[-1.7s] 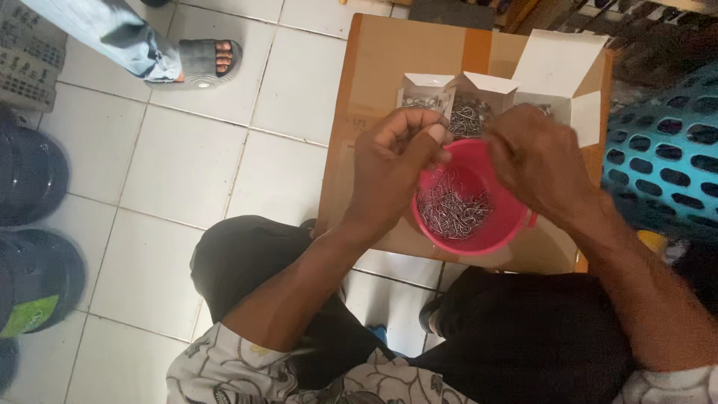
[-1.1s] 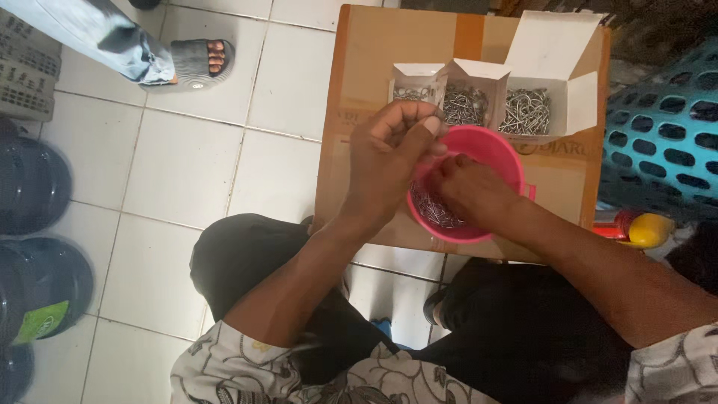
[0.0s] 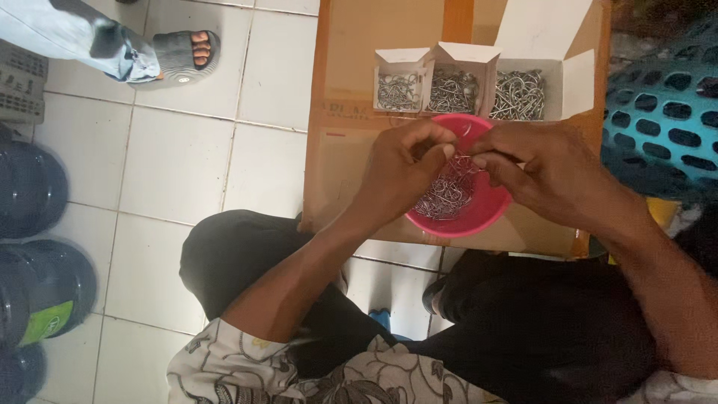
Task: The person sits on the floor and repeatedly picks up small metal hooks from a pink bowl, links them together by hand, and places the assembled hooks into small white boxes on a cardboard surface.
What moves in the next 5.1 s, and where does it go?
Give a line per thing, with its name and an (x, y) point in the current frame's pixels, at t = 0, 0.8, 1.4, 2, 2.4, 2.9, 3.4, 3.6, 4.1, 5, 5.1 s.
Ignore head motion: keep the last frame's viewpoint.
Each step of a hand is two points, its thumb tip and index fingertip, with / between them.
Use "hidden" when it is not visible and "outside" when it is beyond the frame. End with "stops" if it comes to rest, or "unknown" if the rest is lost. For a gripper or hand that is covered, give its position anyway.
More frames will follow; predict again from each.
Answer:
silver metal hook: (462, 135) (471, 145) (474, 145) (472, 144) (432, 109) (420, 102) (420, 98) (420, 103) (436, 118) (464, 129) (463, 125)
silver metal hook: (466, 160) (478, 147) (479, 146) (477, 144) (496, 108) hidden hidden hidden hidden hidden hidden
left hand: (447, 150)/(452, 151) (461, 155)/(466, 156) (464, 156)/(469, 156) (462, 155)/(468, 157) (419, 114)/(428, 111) (410, 111)/(419, 106) (409, 108)/(418, 101) (409, 112)/(418, 107) (430, 126)/(437, 119) (450, 139)/(455, 143) (449, 136)/(455, 140)
right hand: (482, 156)/(481, 167) (488, 147)/(490, 132) (489, 149)/(489, 130) (491, 143)/(486, 131) (504, 106)/(507, 100) (471, 86)/(481, 85) (441, 179)/(426, 173) (452, 177)/(432, 161) (453, 183)/(443, 183) (488, 157)/(480, 138) (493, 147)/(487, 145)

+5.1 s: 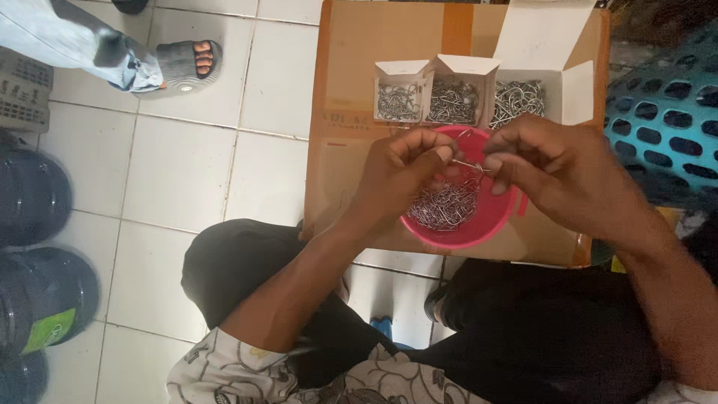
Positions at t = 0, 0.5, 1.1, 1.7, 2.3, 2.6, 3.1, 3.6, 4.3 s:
silver metal hook: (461, 138) (473, 150) (460, 138) (461, 159) (467, 146) (461, 149) (469, 152) (469, 155) (434, 127)
silver metal hook: (471, 166) (486, 155) (485, 154) (489, 161) (489, 159) (495, 150) (485, 154) (479, 167) (481, 116)
left hand: (447, 149)/(453, 152) (461, 164)/(466, 162) (451, 151)/(454, 149) (445, 169)/(452, 168) (453, 161)/(457, 155) (448, 159)/(458, 160) (458, 166)/(461, 166) (459, 167)/(463, 166) (426, 133)/(434, 132)
right hand: (491, 160)/(485, 158) (501, 145)/(496, 143) (505, 149)/(499, 145) (509, 151)/(500, 146) (506, 151)/(499, 145) (517, 141)/(516, 130) (494, 155)/(485, 145) (495, 149)/(483, 141) (499, 113)/(485, 114)

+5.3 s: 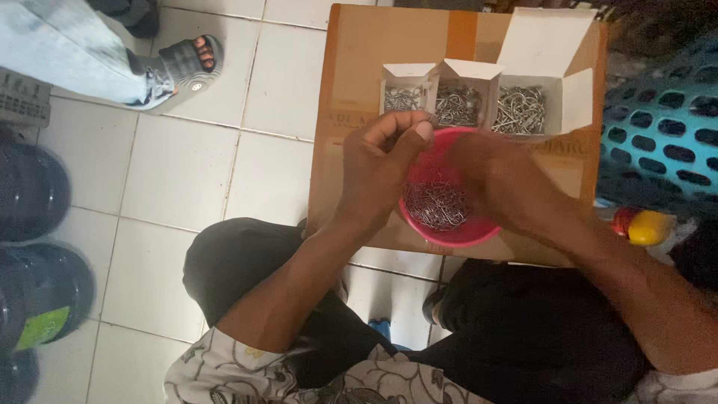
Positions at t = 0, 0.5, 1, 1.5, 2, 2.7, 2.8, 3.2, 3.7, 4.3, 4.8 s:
silver metal hook: (433, 120) (439, 124) (447, 135) (466, 147) (471, 149) (462, 144) (461, 142) (458, 142) (456, 139) stops
small silver metal hook: hidden hidden hidden (483, 163) (474, 168) (473, 165) (470, 163) (467, 162) (466, 162) (466, 164) (471, 175)
left hand: (426, 128)/(431, 123) (431, 134)/(436, 127) (439, 145)/(445, 139) (456, 158)/(463, 156) (459, 161)/(463, 157) (452, 153)/(454, 148) (450, 152)/(453, 150) (449, 153)/(452, 154) (448, 152)/(453, 149) stops
right hand: (455, 172)/(439, 163) (449, 196)/(442, 191) (474, 191)/(466, 193) (488, 176)/(482, 176) (482, 178)/(473, 176) (484, 187)/(476, 170) (485, 182)/(475, 169) (478, 183)/(465, 170) (464, 194)/(464, 161) (464, 187)/(457, 184) (485, 181)/(468, 173)

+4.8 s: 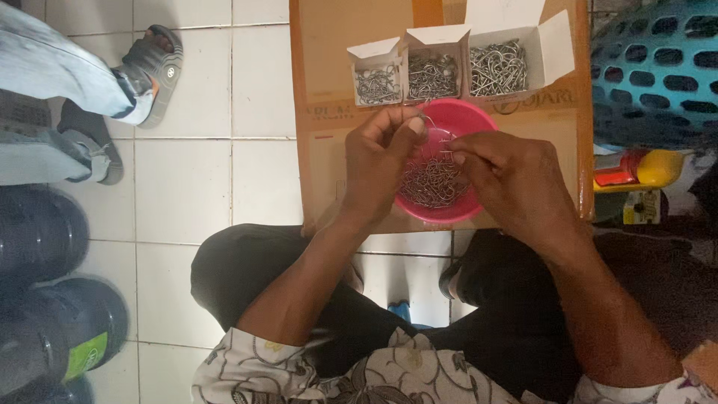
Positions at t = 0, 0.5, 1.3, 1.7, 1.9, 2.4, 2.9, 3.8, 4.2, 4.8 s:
silver metal hook: (424, 110) (434, 113) (427, 109) (431, 115) (432, 116) (345, 71) (311, 73) (340, 83) (393, 114) (418, 129)
small silver metal hook: (447, 147) (448, 137) (449, 128) (443, 117) (444, 119) (438, 120) hidden hidden hidden hidden
left hand: (419, 124)/(421, 123) (424, 125)/(429, 122) (425, 123)/(426, 111) (434, 130)/(437, 122) (435, 130)/(440, 125) (346, 86)/(354, 83) (315, 87)/(326, 86) (345, 99)/(355, 99) (388, 127)/(396, 121) (414, 142)/(420, 140)
right hand: (462, 150)/(444, 145) (461, 158)/(446, 153) (454, 142)/(460, 145) (446, 139)/(451, 142) (445, 139)/(446, 140) (435, 121)/(438, 126) (414, 87)/(414, 92) (437, 165)/(432, 149) (439, 160)/(429, 147) (453, 146)/(453, 158)

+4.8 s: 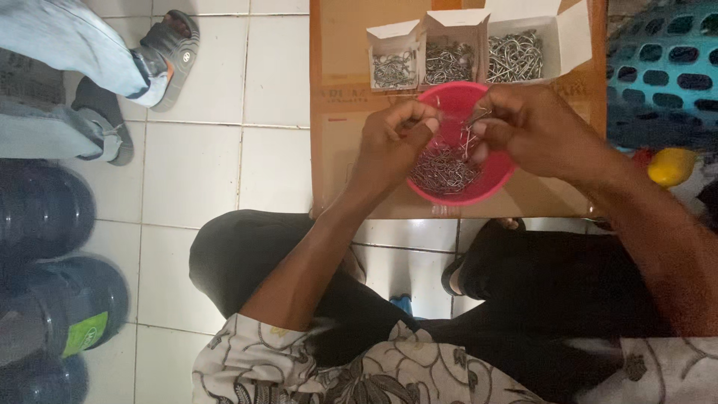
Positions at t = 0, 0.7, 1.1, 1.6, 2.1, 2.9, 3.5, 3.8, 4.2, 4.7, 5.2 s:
silver metal hook: (439, 109) (457, 120) (458, 120) (455, 116) (456, 113) (466, 123) (466, 133) (455, 114) (456, 105) (454, 97) (439, 96)
small silver metal hook: (470, 127) (480, 114) (484, 113) (466, 127) (465, 128) (481, 122) (469, 132) (467, 128) (481, 127) (466, 108) (445, 99)
left hand: (433, 122)/(439, 121) (451, 136)/(456, 140) (450, 134)/(455, 134) (450, 129)/(453, 132) (451, 128)/(455, 125) (456, 132)/(457, 139) (455, 142)/(461, 149) (445, 127)/(451, 126) (444, 120)/(451, 117) (451, 112)/(455, 110) (443, 110)/(447, 106)
right hand: (473, 127)/(473, 139) (484, 120)/(478, 120) (496, 110)/(481, 110) (494, 115)/(472, 104) (475, 125)/(473, 129) (485, 123)/(484, 133) (477, 144)/(467, 150) (481, 139)/(471, 128) (495, 113)/(486, 110) (477, 119)/(475, 134) (458, 109)/(461, 122)

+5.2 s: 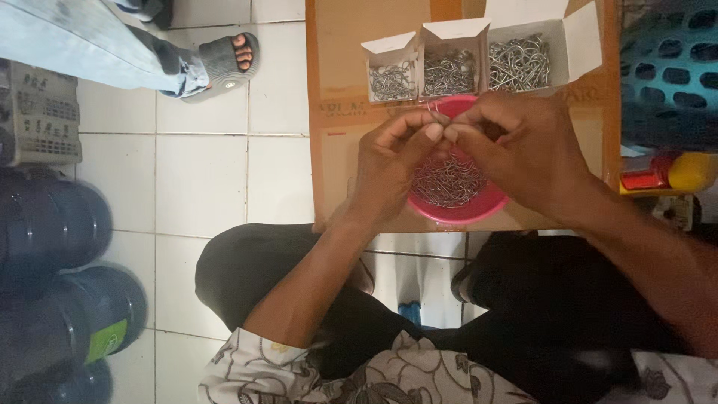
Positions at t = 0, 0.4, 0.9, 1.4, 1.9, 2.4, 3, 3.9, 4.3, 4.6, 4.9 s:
silver metal hook: (434, 114) (351, 75) (336, 77) (369, 97) (382, 104) (396, 105) (425, 110) (379, 84) (375, 90) (358, 76) (376, 89)
small silver metal hook: (441, 117) (430, 92) hidden hidden hidden hidden hidden hidden hidden hidden hidden
small silver metal hook: hidden hidden hidden hidden hidden hidden (439, 113) (436, 86) hidden hidden hidden
left hand: (439, 129)/(444, 124) (356, 90)/(362, 85) (340, 95)/(349, 91) (366, 108)/(377, 106) (378, 114)/(387, 117) (390, 117)/(398, 119) (424, 117)/(431, 117) (381, 94)/(391, 92) (372, 101)/(380, 98) (361, 91)/(367, 92) (381, 102)/(381, 93)
right hand: (455, 128)/(458, 140) (443, 90)/(444, 94) (411, 72)/(421, 81) (465, 148)/(460, 142) (461, 143)/(458, 142) (458, 147)/(456, 150) (448, 119)/(453, 130) (446, 84)/(451, 92) (405, 90)/(417, 74) (408, 68)/(422, 74) (466, 145)/(459, 147)

